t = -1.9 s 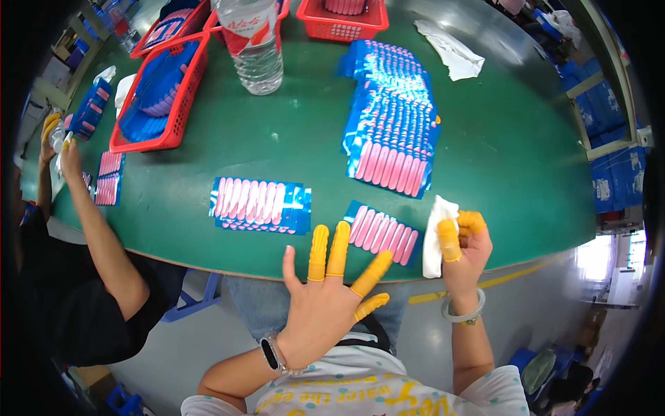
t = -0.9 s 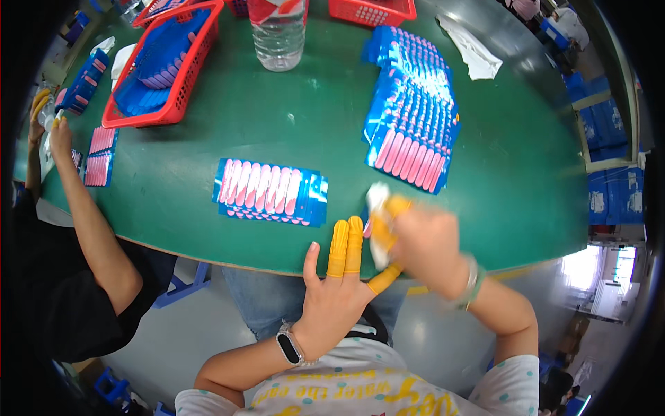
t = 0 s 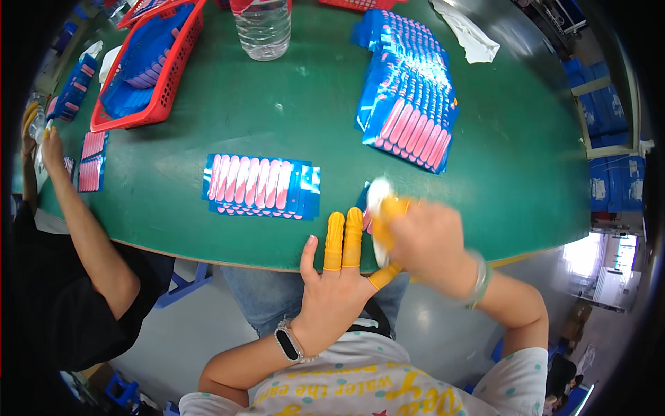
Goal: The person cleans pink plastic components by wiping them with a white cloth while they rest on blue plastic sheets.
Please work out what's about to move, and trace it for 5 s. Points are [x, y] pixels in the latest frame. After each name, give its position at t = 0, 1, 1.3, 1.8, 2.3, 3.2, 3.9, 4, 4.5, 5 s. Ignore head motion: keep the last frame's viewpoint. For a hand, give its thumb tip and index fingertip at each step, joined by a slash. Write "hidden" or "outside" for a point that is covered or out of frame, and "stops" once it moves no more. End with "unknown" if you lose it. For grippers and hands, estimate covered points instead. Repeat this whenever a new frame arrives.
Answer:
white wiping cloth: [379, 216] [392, 240] [410, 224] [421, 228] [425, 227] [408, 277] [436, 248] [438, 233] [448, 229] [389, 204]
blue sheet of pink components: [368, 216] [394, 218] [391, 215] [392, 222] [390, 218] [389, 221] [317, 203] [256, 185] [246, 183] [246, 183]
blue sheet of pink components: [414, 135] [414, 135] [414, 135] [414, 135] [414, 135] [414, 135] [414, 135] [414, 135] [409, 148] [396, 235]
left hand: [363, 269]/[402, 248] [364, 270]/[367, 235] [361, 268]/[377, 236] [362, 272]/[379, 243] [355, 265]/[379, 237] [352, 267]/[384, 244] [345, 272]/[317, 228] [291, 246]/[258, 208] [411, 217]/[399, 177] [382, 280]/[398, 252]
right hand: [388, 222]/[398, 218] [394, 248]/[405, 239] [406, 221]/[424, 216] [413, 229]/[431, 222] [420, 223]/[434, 216] [409, 264]/[424, 255] [436, 235]/[445, 239] [437, 224]/[445, 227] [456, 221]/[462, 220] [391, 202]/[400, 189]

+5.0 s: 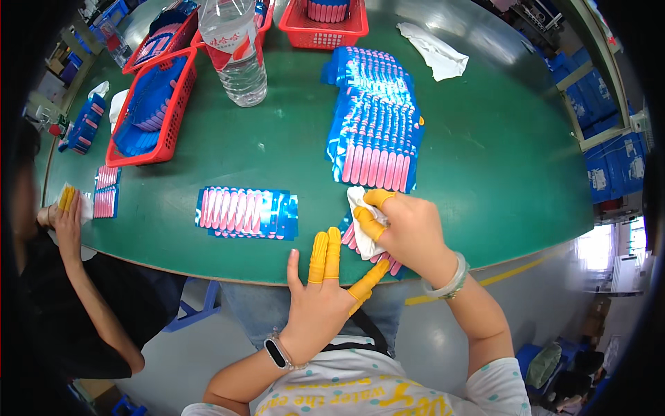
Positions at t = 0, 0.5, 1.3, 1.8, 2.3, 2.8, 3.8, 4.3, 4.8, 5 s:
white wiping cloth: [363, 223] [366, 217] [351, 252] [386, 220] [371, 263] [399, 244] [384, 290] [383, 294] [394, 286] [385, 293]
blue sheet of pink components: [372, 250] [375, 249] [369, 230] [376, 242] [368, 235] [374, 238] [376, 240] [375, 242] [380, 240] [374, 240]
left hand: [367, 294]/[378, 267] [348, 286]/[382, 266] [347, 287]/[389, 267] [355, 288]/[357, 255] [347, 284]/[349, 253] [345, 283]/[362, 254] [344, 283]/[369, 258] [345, 285]/[375, 264] [348, 284]/[377, 265] [351, 287]/[368, 264]
right hand: [363, 220]/[372, 208] [365, 227]/[371, 218] [369, 251]/[372, 241] [389, 219]/[393, 207] [384, 253]/[389, 242] [391, 250]/[405, 244] [383, 285]/[398, 274] [385, 293]/[400, 284] [392, 283]/[408, 278] [385, 288]/[398, 286]

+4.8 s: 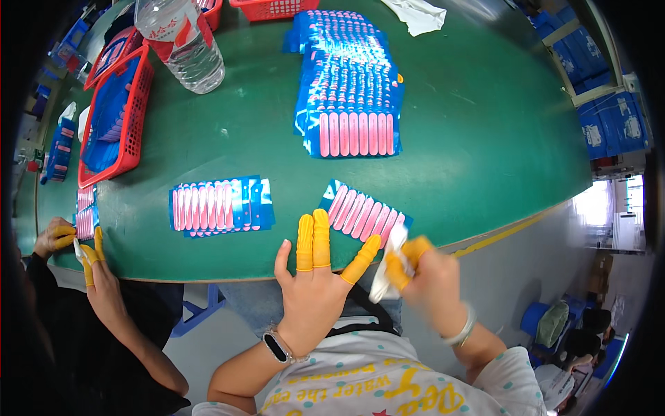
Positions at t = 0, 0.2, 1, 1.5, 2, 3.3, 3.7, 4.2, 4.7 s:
white wiping cloth: [388, 264] [378, 273] [414, 207] [412, 212] [406, 208] [339, 194] [346, 185] [330, 194] [346, 178]
blue sheet of pink components: [365, 215] [359, 215] [229, 207] stops
blue sheet of pink components: [355, 134] [355, 134] [355, 134] [350, 135] [363, 202] [362, 231] [363, 225] [362, 220] [361, 215]
left hand: [338, 267]/[366, 243] [342, 270]/[356, 243] [252, 253]/[228, 226] [370, 225]/[343, 176] [361, 250]/[338, 209] [345, 258]/[369, 232] [348, 261]/[380, 239] [339, 258]/[374, 235] [338, 260]/[375, 234]
right hand: [385, 261]/[401, 254] [377, 267]/[392, 264] [423, 201]/[432, 201] [418, 206]/[427, 201] [410, 202]/[417, 196] [340, 195]/[349, 183] [349, 186]/[353, 173] [340, 203]/[343, 190] [348, 188]/[350, 180]

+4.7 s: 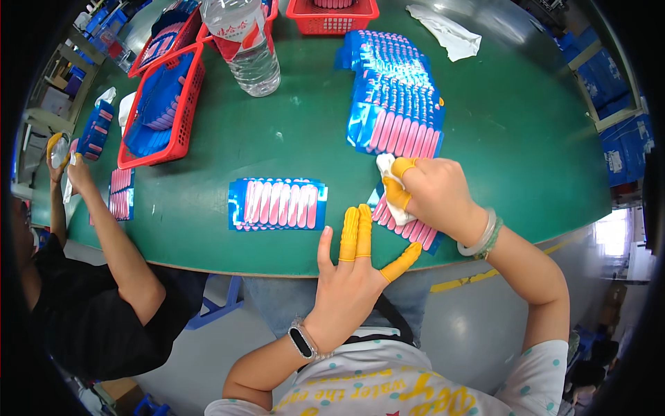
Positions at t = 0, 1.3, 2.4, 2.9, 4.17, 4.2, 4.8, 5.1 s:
white wiping cloth: [392, 189] [398, 192] [422, 221] [419, 253] [443, 265] [446, 264] [449, 229] [452, 226]
blue sheet of pink components: [405, 223] [401, 219] [397, 213] [404, 215] [391, 226] [381, 225] [269, 202] [269, 202]
blue sheet of pink components: [403, 137] [403, 137] [403, 137] [403, 137] [403, 137] [403, 137] [395, 149] [404, 216]
left hand: [376, 265]/[413, 243] [373, 267]/[409, 247] [373, 271]/[388, 235] [374, 265]/[403, 236] [383, 283]/[377, 242] [379, 282]/[367, 240] [412, 223]/[388, 177] [402, 273]/[391, 232]
right hand: [393, 198]/[396, 191] [400, 195]/[402, 182] [426, 229]/[436, 223] [422, 255]/[435, 245] [429, 260]/[444, 257] [437, 257]/[450, 255] [457, 219]/[465, 216] [448, 214]/[453, 203]

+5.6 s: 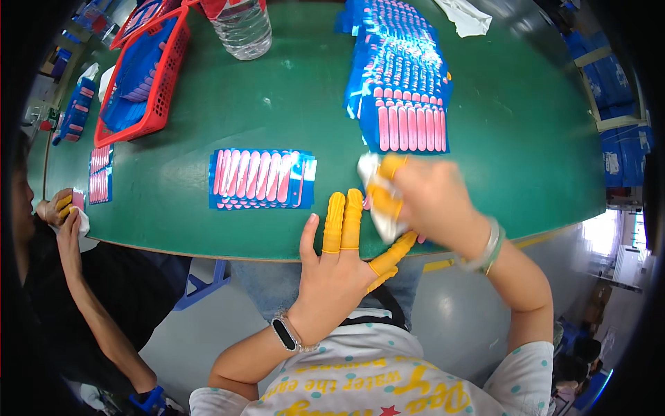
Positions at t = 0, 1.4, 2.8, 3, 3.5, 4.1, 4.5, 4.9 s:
white wiping cloth: [376, 198] [365, 208] [400, 247] [423, 211] [425, 220] [433, 215] [426, 243] [406, 264]
blue sheet of pink components: [393, 218] [386, 180] [399, 199] [395, 198] [390, 205] [393, 202] stops
left hand: [388, 268]/[407, 235] [380, 260]/[402, 236] [364, 251]/[384, 217] [361, 250]/[389, 217] [364, 257]/[387, 225] [362, 251]/[395, 224] [360, 254]/[390, 226] [383, 262]/[391, 224]
right hand: [380, 190]/[387, 177] [381, 202]/[383, 187] [401, 241]/[420, 232] [417, 208]/[437, 202] [419, 216]/[436, 212] [426, 214]/[446, 212] [419, 242]/[438, 238] [404, 263]/[423, 253]

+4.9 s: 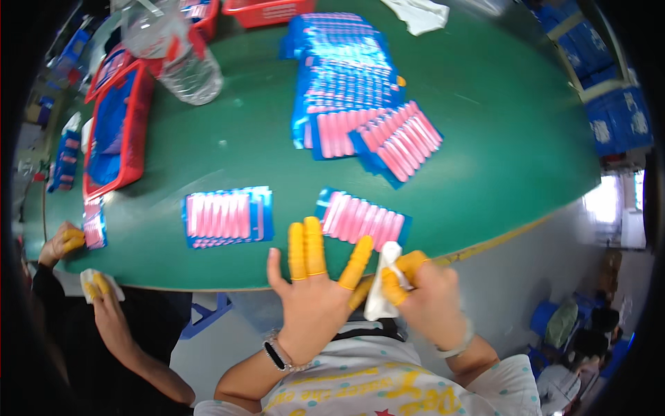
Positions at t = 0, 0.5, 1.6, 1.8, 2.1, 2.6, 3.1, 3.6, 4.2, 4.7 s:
white wiping cloth: [382, 281] [456, 216] [345, 238] [361, 206] [340, 231] [347, 226] [379, 200] [389, 201] [394, 214] [404, 214]
blue sheet of pink components: [363, 220] [235, 213] [229, 215] stops
blue sheet of pink components: [408, 148] [408, 148] [358, 203] [372, 234] [361, 203] [368, 217] [375, 231] [375, 230] [373, 227] [372, 224]
left hand: [362, 279]/[364, 243] [284, 268]/[256, 237] [363, 282]/[384, 260] [358, 281]/[388, 260] [349, 281]/[389, 259] [346, 282]/[389, 258] [347, 277]/[392, 255] [342, 276]/[362, 246] [343, 277]/[356, 246] [342, 276]/[369, 247]
right hand: [380, 279]/[399, 268] [461, 209]/[470, 202] [352, 232]/[361, 220] [359, 210]/[369, 197] [354, 228]/[363, 220] [358, 231]/[366, 226] [379, 212]/[384, 202] [390, 216]/[395, 209] [392, 224]/[402, 213] [405, 217]/[417, 213]

